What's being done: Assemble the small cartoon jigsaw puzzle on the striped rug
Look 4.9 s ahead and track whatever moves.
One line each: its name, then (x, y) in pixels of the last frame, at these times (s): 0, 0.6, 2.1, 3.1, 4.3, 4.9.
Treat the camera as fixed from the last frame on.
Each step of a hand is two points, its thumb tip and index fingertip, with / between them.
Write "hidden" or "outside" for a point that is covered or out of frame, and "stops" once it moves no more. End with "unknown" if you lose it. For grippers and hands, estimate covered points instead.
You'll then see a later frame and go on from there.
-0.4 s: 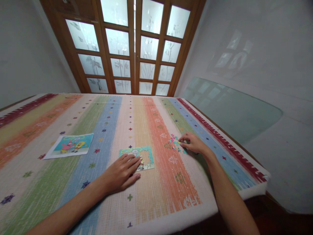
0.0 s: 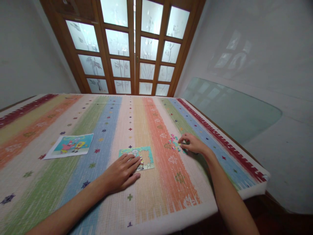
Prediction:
yellow puzzle piece: (179, 144) (160, 151) (143, 155) (143, 157) stops
right hand: (181, 146)/(180, 145) (158, 150)/(161, 149) (147, 153)/(143, 154) (147, 156)/(141, 157) (145, 158)/(143, 160) (182, 139)/(176, 140)

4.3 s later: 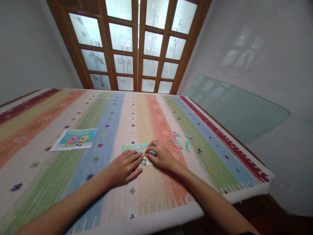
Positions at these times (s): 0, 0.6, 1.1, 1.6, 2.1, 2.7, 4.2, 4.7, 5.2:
yellow and teal puzzle piece: hidden hidden (182, 147) (180, 147) (176, 146) (146, 158) stops
right hand: (147, 154)/(146, 156) (184, 136)/(179, 138) (184, 147)/(184, 147) (181, 149)/(181, 148) (176, 148)/(178, 147) (148, 159)/(148, 159) (167, 148)/(164, 150) (189, 148)/(184, 147) (183, 147)/(183, 147)

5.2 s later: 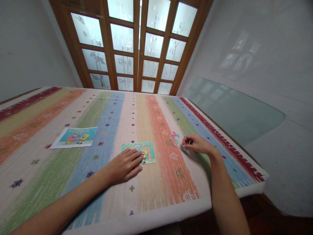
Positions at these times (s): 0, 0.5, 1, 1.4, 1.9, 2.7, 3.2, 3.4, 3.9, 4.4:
teal puzzle piece: (183, 146) (151, 156) (150, 156) (150, 156) (151, 157) (151, 157) (151, 157) (151, 157) hidden hidden
right hand: (181, 147)/(182, 147) (152, 156)/(150, 156) (150, 156)/(150, 157) (153, 155)/(150, 155) (157, 159)/(152, 162) (165, 146)/(166, 150) (187, 145)/(186, 144) (185, 146)/(184, 144) (185, 154)/(188, 152) (180, 154)/(182, 151)

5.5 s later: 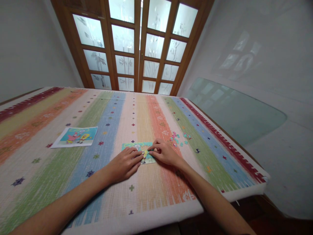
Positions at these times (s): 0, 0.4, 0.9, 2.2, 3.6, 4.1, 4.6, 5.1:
teal puzzle piece: (181, 145) (181, 145) (181, 145) (178, 145) (149, 153) (147, 150) stops
right hand: (150, 153)/(148, 152) (151, 153)/(147, 153) (150, 153)/(149, 154) (178, 145)/(182, 145) (152, 156)/(148, 155) (148, 152)/(146, 150) (147, 149)/(146, 149) (160, 141)/(154, 141)

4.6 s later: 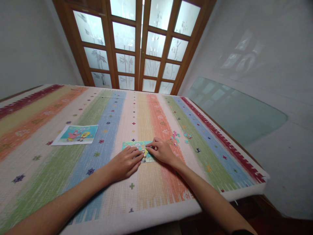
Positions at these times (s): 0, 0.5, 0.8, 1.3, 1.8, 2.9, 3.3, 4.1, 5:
teal puzzle piece: (186, 142) (186, 142) (186, 142) (186, 142) (186, 142) (180, 136) (154, 142) (143, 148) (144, 147)
right hand: (147, 148)/(146, 148) (160, 140)/(154, 140) (185, 135)/(182, 135) (186, 143)/(186, 143) (186, 143)/(186, 143) (178, 138)/(180, 138) (153, 143)/(155, 143) (144, 148)/(143, 149) (148, 148)/(144, 150)

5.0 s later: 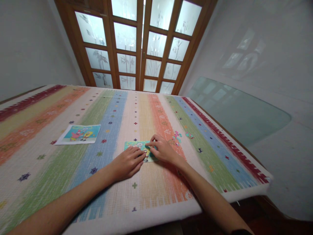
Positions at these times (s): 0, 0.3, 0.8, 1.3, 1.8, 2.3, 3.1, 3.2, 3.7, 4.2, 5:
teal puzzle piece: (187, 134) (187, 134) (187, 134) (187, 134) (187, 134) (188, 135) (178, 139) (169, 141) (151, 145) stops
left hand: (142, 162)/(148, 158) (143, 162)/(147, 158) (141, 158)/(144, 150) (139, 157)/(144, 147) stops
right hand: (150, 148)/(146, 150) (150, 150)/(147, 152) (147, 153)/(146, 153) (145, 154)/(144, 147) (159, 141)/(157, 141) (190, 136)/(188, 136) (178, 140)/(179, 140) (169, 142)/(170, 142) (153, 146)/(151, 147) (152, 146)/(151, 147) (152, 149)/(150, 148)

